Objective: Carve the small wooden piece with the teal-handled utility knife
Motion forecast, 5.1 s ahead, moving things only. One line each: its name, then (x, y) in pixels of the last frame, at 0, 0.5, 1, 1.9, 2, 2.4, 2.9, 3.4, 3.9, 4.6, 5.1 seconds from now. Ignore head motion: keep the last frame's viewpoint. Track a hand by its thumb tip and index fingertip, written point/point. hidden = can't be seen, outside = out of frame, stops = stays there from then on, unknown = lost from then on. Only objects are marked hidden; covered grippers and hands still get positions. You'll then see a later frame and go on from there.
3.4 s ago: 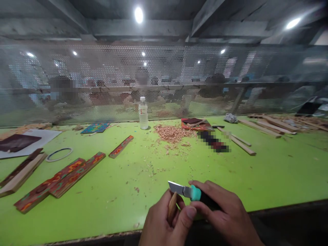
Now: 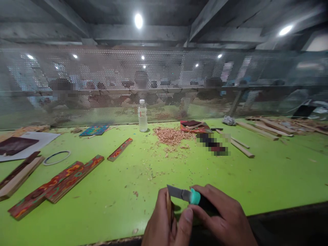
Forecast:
teal and black utility knife: (194, 197) (193, 199) (193, 190) (190, 187) (191, 188) (190, 187) (191, 188) (194, 199) (196, 203) (194, 210) (195, 193)
small tapered wooden piece: hidden hidden hidden (143, 220) (144, 222) (161, 220) (168, 210) (168, 215) (169, 216) (168, 225) (164, 207)
right hand: (190, 207)/(191, 192) (190, 210)/(190, 193) (188, 196)/(190, 186) (186, 195)/(189, 186) (186, 195)/(189, 185) (185, 194)/(189, 186) (187, 195)/(189, 187) (190, 209)/(190, 196) (192, 215)/(192, 199) (192, 227)/(191, 202) (191, 204)/(192, 192)

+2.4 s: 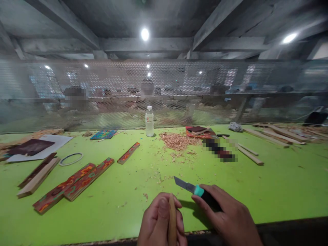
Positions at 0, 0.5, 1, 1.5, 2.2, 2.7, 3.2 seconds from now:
teal and black utility knife: (199, 191) (200, 192) (204, 202) (205, 206) (204, 212) (204, 196) (205, 208)
small tapered wooden piece: (173, 219) (179, 210) (178, 216) (179, 218) (179, 227) (175, 208) (183, 217)
left hand: (166, 191)/(177, 207) (179, 200)/(186, 206) (198, 213)/(183, 205) (198, 216)/(180, 201) (195, 211)/(191, 227) (188, 208)/(186, 194) (201, 216)/(188, 192)
right hand: (195, 198)/(198, 190) (196, 198)/(198, 191) (201, 211)/(199, 200) (203, 217)/(201, 202) (204, 228)/(201, 206) (201, 206)/(201, 196) (205, 221)/(202, 204)

